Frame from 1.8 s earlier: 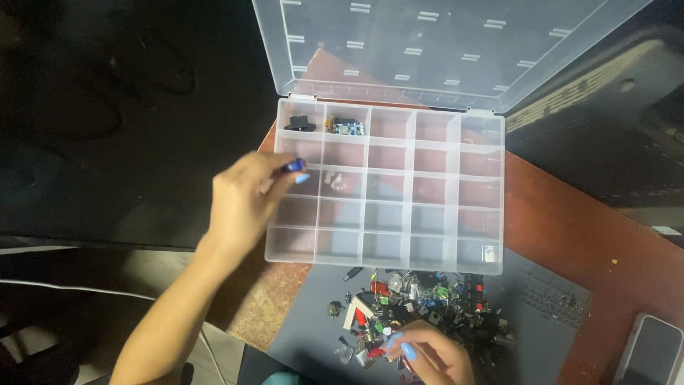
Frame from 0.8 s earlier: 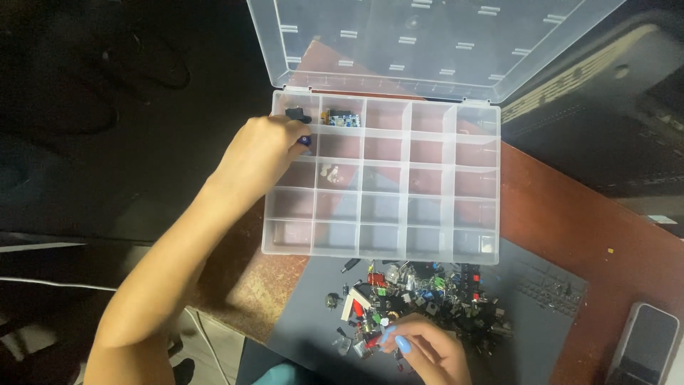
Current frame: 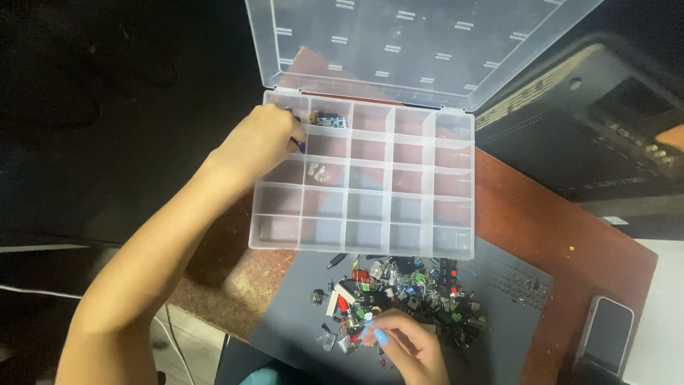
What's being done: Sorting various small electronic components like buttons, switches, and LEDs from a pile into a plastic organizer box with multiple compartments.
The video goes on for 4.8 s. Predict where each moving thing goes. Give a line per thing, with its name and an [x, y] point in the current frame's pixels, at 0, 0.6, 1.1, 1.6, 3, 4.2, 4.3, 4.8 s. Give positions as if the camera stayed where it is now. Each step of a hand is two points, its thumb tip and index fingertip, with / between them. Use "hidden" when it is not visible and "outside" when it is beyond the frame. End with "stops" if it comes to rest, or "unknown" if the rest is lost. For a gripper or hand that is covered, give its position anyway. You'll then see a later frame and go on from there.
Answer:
left hand: [283, 143]/[299, 150] [259, 159]/[301, 151] [269, 164]/[301, 149] [281, 244]/[299, 223] [322, 330]/[325, 312] [347, 318]/[352, 296] [350, 314]/[355, 293] [356, 298]/[369, 280]
right hand: [380, 333]/[367, 330] [380, 339]/[366, 336] [380, 340]/[366, 335] [391, 347]/[379, 339] [373, 343]/[373, 328] [385, 323]/[385, 316] stops

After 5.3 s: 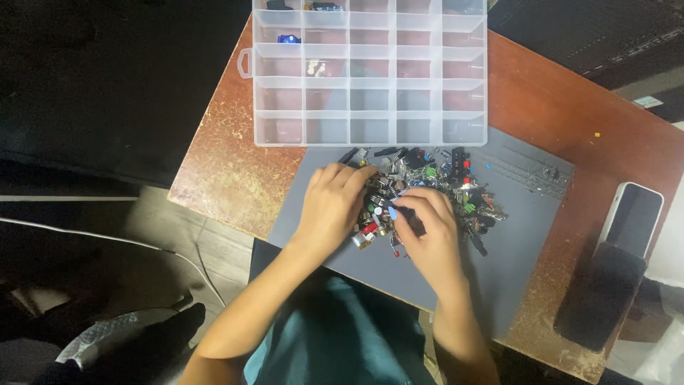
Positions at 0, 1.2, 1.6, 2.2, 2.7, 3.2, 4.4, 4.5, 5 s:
tiny black component with thin leads: hidden [382, 195] [389, 214] hidden hidden hidden [382, 221] stops
black connector with metal tip: hidden [386, 194] [394, 214] [392, 212] hidden hidden [386, 222] stops
left hand: [361, 188]/[373, 172] [379, 205]/[383, 182] [391, 220]/[392, 201] [388, 222]/[398, 217] [381, 224]/[393, 222] [385, 224]/[391, 223] [383, 222]/[378, 215] [381, 226]/[383, 220] [377, 224]/[387, 222]
right hand: [398, 212]/[394, 204] [390, 215]/[393, 195] [396, 225]/[391, 208] [393, 233]/[389, 214] [393, 240]/[381, 219] [399, 244]/[382, 216] [377, 242]/[388, 214] stops

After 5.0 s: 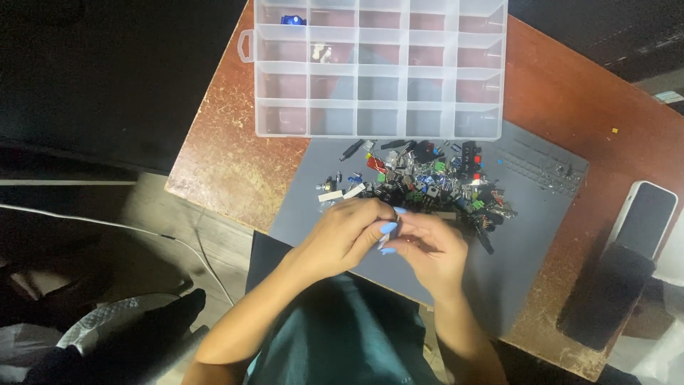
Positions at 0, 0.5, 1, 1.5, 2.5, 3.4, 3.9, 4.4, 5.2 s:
tiny black component with thin leads: [393, 217] [381, 213] [366, 213] hidden hidden hidden hidden hidden hidden
black connector with metal tip: [398, 222] [401, 219] [403, 211] [401, 209] [380, 203] [374, 211] [372, 213] stops
left hand: [386, 224]/[396, 221] [373, 216]/[386, 208] [362, 222]/[364, 211] [339, 215]/[345, 222] [336, 164]/[333, 167] [333, 139]/[330, 136] [330, 138]/[331, 134] [351, 108]/[344, 104] [301, 2]/outside
right hand: [388, 241]/[400, 215] [397, 237]/[399, 204] [400, 228]/[401, 197] [394, 225]/[399, 194] [378, 215]/[379, 187] [374, 225]/[373, 197] stops

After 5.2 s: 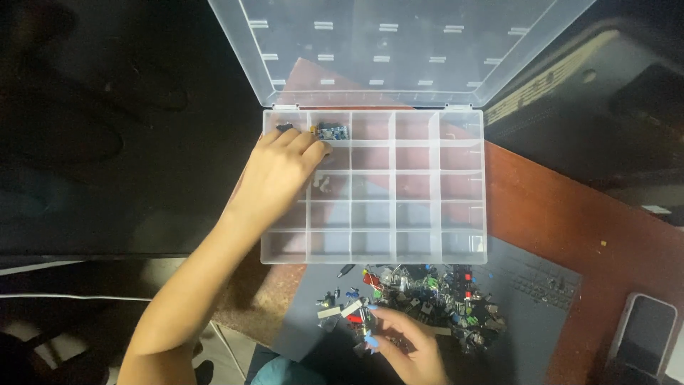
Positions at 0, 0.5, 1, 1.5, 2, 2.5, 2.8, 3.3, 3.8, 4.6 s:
black connector with metal tip: [370, 322] [381, 328] [388, 335] [398, 331] [412, 323] [400, 167] [377, 122] [373, 127] stops
left hand: [304, 157]/[317, 154] [324, 153]/[322, 163] [319, 150]/[322, 161] [319, 149]/[316, 155] [320, 181]/[310, 179] [322, 313]/[307, 318] [313, 317]/[298, 323] [314, 310]/[306, 316] [332, 301]/[319, 310] [321, 316]/[307, 322]
right hand: [375, 338]/[371, 311] [383, 345]/[384, 314] [388, 353]/[389, 323] [396, 350]/[395, 322] [412, 341]/[409, 311] [400, 173]/[389, 162] [378, 124]/[368, 116] [396, 150]/[385, 145] [466, 274]/[454, 268] [415, 280]/[431, 270]

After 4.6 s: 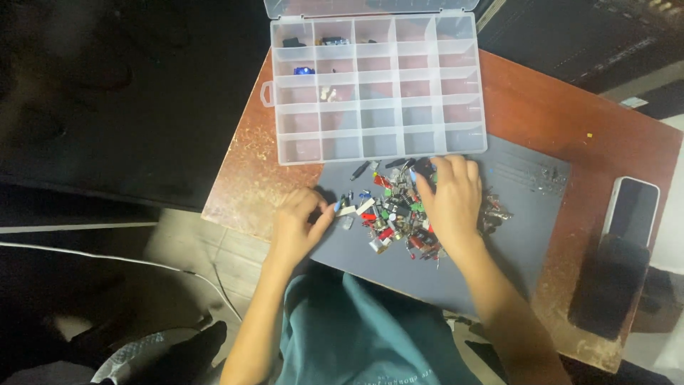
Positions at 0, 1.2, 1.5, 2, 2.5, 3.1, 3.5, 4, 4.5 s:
black and red rocker switch: hidden [390, 217] [387, 226] [389, 227] [385, 223] [393, 220] [388, 222] [388, 213] [402, 169]
left hand: [337, 206]/[324, 214] [394, 225]/[374, 240] [392, 231]/[380, 237] [390, 235]/[378, 242] [377, 231]/[370, 238] [379, 221]/[376, 234] [377, 217]/[377, 230] [373, 216]/[363, 228] [345, 215]/[336, 235]
right hand: [419, 178]/[433, 165] [398, 224]/[400, 221] [395, 230]/[399, 228] [399, 231]/[400, 231] [391, 239]/[396, 221] [399, 234]/[398, 213] [388, 234]/[394, 212] [391, 222]/[387, 195] [412, 179]/[404, 155]

